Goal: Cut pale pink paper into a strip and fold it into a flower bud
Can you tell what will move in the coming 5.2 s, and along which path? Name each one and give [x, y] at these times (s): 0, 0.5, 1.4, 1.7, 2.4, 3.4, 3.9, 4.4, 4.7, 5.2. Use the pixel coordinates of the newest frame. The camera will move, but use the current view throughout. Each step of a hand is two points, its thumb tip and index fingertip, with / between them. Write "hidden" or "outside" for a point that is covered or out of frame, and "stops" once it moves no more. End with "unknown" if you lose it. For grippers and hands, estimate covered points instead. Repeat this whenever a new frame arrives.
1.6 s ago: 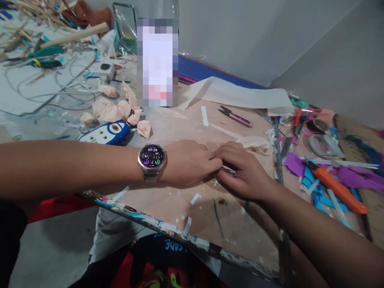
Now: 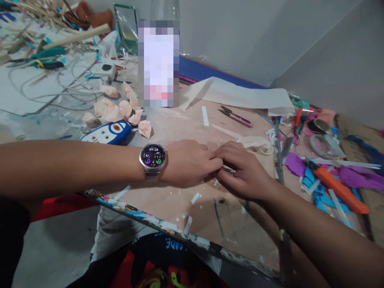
pale pink paper strip: [227, 168] [227, 168] [227, 168] [227, 168] [218, 165] [211, 166] [205, 169] [218, 167] stops
left hand: [212, 172]/[208, 167] [211, 173]/[208, 168] [212, 172]/[209, 167] [212, 172]/[209, 167] [214, 171]/[210, 165] [221, 161]/[208, 176] [222, 164]/[207, 173] [226, 171]/[207, 175] stops
right hand: [217, 168]/[213, 167] [218, 168]/[214, 167] [217, 168]/[213, 166] [217, 168]/[214, 167] [216, 165]/[215, 165] [219, 163]/[221, 162] stops

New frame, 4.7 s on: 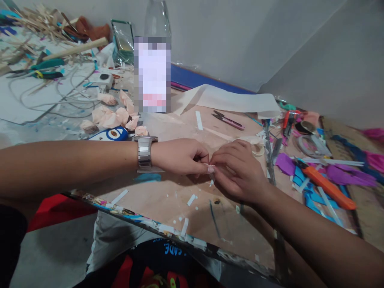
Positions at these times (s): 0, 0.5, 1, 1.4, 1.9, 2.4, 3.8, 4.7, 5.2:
pale pink paper strip: [210, 169] [211, 169] [207, 164] [208, 161] [206, 160] [207, 161] [215, 163] [214, 164] [211, 165]
left hand: [217, 172]/[200, 176] [217, 173]/[200, 177] [211, 168]/[200, 179] [211, 164]/[201, 176] [208, 165]/[204, 176] [211, 165]/[203, 175] [215, 166]/[202, 164] [215, 167]/[200, 166] [211, 169]/[199, 166]

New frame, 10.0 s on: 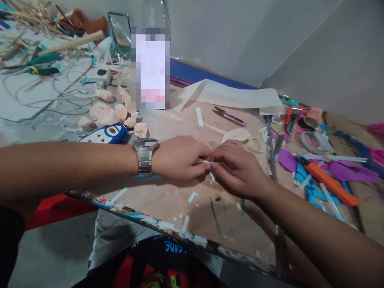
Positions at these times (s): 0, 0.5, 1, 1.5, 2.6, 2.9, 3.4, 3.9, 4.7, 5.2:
left hand: [211, 166]/[202, 167] [210, 167]/[202, 168] [210, 169]/[202, 169] [209, 171]/[201, 169] stops

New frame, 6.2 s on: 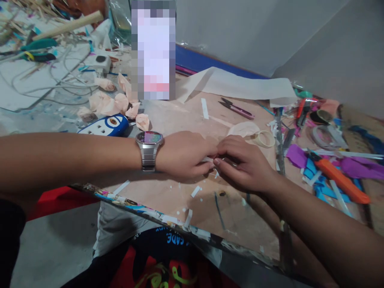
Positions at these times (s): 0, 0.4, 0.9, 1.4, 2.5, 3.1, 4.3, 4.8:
left hand: [214, 165]/[208, 163] [213, 166]/[206, 164] [212, 166]/[205, 162] [211, 166]/[205, 163] [211, 166]/[206, 161] [214, 162]/[208, 162] [220, 160]/[206, 172] [219, 164]/[205, 174]

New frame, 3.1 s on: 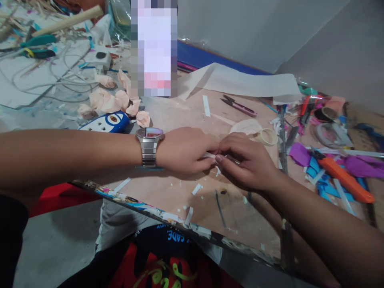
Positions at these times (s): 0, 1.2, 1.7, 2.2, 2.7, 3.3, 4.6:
left hand: [215, 160]/[209, 160] [222, 158]/[208, 170] [221, 162]/[206, 172] [219, 162]/[206, 172] [216, 162]/[205, 172] [217, 164]/[208, 168] [216, 166]/[207, 167]

